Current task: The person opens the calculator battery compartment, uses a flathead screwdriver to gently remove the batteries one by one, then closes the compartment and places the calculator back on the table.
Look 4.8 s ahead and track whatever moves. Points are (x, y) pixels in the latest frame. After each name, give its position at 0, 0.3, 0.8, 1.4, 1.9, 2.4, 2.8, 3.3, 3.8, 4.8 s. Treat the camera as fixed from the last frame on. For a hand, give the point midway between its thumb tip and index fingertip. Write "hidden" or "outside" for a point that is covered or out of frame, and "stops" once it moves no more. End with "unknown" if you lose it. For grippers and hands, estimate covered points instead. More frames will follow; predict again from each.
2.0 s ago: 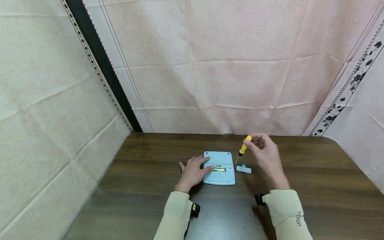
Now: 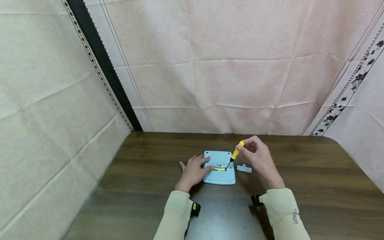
right hand: (239, 146) (241, 146) (245, 146) (245, 146) (240, 146) (233, 149) (229, 151) (227, 151) (230, 150) (240, 146)

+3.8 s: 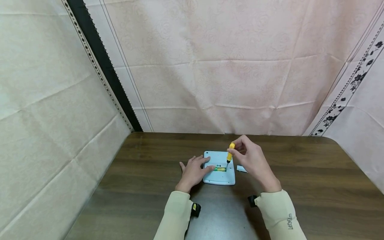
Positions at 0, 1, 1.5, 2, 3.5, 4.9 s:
yellow-handled screwdriver: (230, 157) (236, 154) (236, 154) (238, 156) (268, 150) (269, 158)
right hand: (230, 150) (240, 146) (241, 146) (243, 150) (272, 147) (275, 162)

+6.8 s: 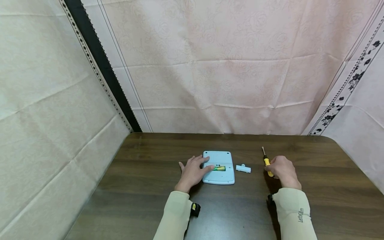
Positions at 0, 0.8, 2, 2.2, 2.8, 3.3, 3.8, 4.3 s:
green and yellow battery: (219, 169) (219, 169) (218, 168) (218, 168) (220, 168) (219, 169) (219, 169) (225, 157)
right hand: (268, 168) (248, 155) (217, 167) (217, 168) (218, 170) (217, 170) (217, 168) (224, 158)

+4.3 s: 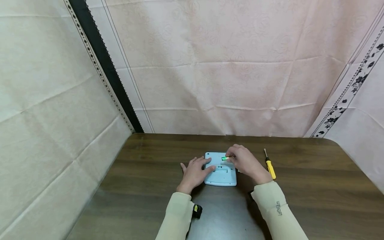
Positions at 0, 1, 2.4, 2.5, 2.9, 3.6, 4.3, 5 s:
green and yellow battery: (227, 159) (237, 147) (240, 155) (241, 156) (241, 158) (241, 158) stops
right hand: (226, 159) (235, 149) (239, 156) (239, 157) (240, 158) (240, 159) (241, 159) (246, 160)

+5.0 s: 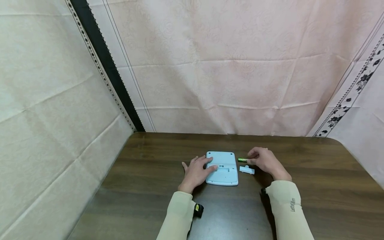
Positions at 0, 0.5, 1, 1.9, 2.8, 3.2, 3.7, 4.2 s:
light blue battery cover: (247, 170) (247, 170) (247, 170) (247, 169) (244, 162) (240, 162) (233, 163) (227, 166)
right hand: (247, 160) (249, 163) (247, 167) (247, 167) (244, 159) (240, 158) (232, 159) (226, 162)

